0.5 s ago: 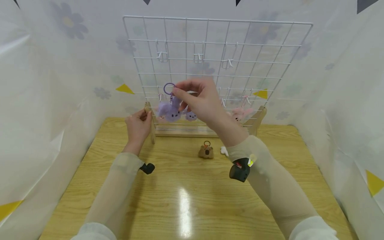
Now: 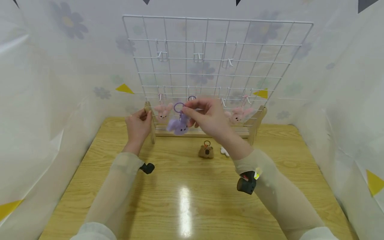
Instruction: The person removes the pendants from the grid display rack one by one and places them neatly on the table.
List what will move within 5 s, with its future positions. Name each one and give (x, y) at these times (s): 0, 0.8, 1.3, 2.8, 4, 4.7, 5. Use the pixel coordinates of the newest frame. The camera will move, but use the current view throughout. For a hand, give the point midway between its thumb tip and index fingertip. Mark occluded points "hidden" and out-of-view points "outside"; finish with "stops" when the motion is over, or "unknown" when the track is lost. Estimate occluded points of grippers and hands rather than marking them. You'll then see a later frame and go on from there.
purple plush bunny keychain: (180, 127) (186, 144) (187, 150) (186, 162) (188, 155) stops
right hand: (184, 110) (190, 131) (191, 139) (191, 152) (192, 142) stops

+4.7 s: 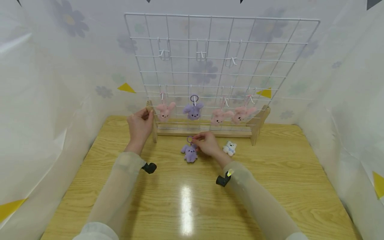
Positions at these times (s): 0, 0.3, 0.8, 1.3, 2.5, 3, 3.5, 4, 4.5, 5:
right hand: (194, 141) (193, 141) (193, 141) (197, 137) (209, 132) (224, 125) (238, 119) (250, 109) (251, 102) (249, 101)

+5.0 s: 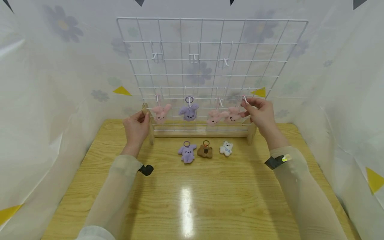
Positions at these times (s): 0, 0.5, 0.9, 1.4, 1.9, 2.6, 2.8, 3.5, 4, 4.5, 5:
pink plush bunny keychain: (234, 115) (235, 114) (237, 114) (239, 116) (240, 118) (241, 124) (239, 128) (225, 140) (208, 151) (198, 155) (187, 158)
right hand: (244, 101) (246, 100) (248, 100) (249, 102) (251, 103) (252, 109) (251, 113) (235, 127) (218, 137) (204, 142) (191, 146)

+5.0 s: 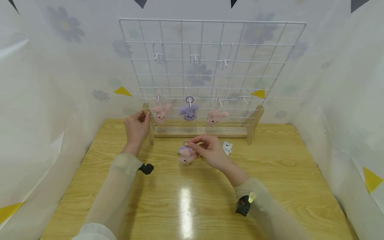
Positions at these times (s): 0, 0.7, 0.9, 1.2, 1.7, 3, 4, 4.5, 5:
pink plush bunny keychain: (187, 157) (175, 162) (171, 163) (168, 164) (167, 162) (165, 157) (163, 156) stops
right hand: (191, 146) (176, 152) (172, 153) (169, 154) (168, 148) (167, 140) (165, 138) (168, 138) (188, 128)

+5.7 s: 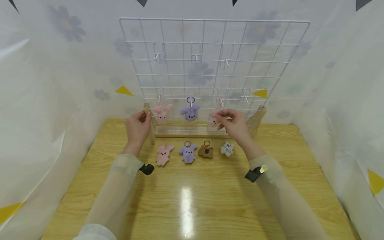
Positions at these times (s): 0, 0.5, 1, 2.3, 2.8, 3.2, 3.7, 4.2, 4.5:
pink plush bunny keychain: (214, 120) (214, 120) (214, 118) (213, 119) (214, 120) (216, 120) (216, 120) (219, 122) (219, 127)
right hand: (217, 115) (224, 107) (223, 106) (221, 105) (222, 105) (224, 103) (225, 103) (227, 105) (228, 108)

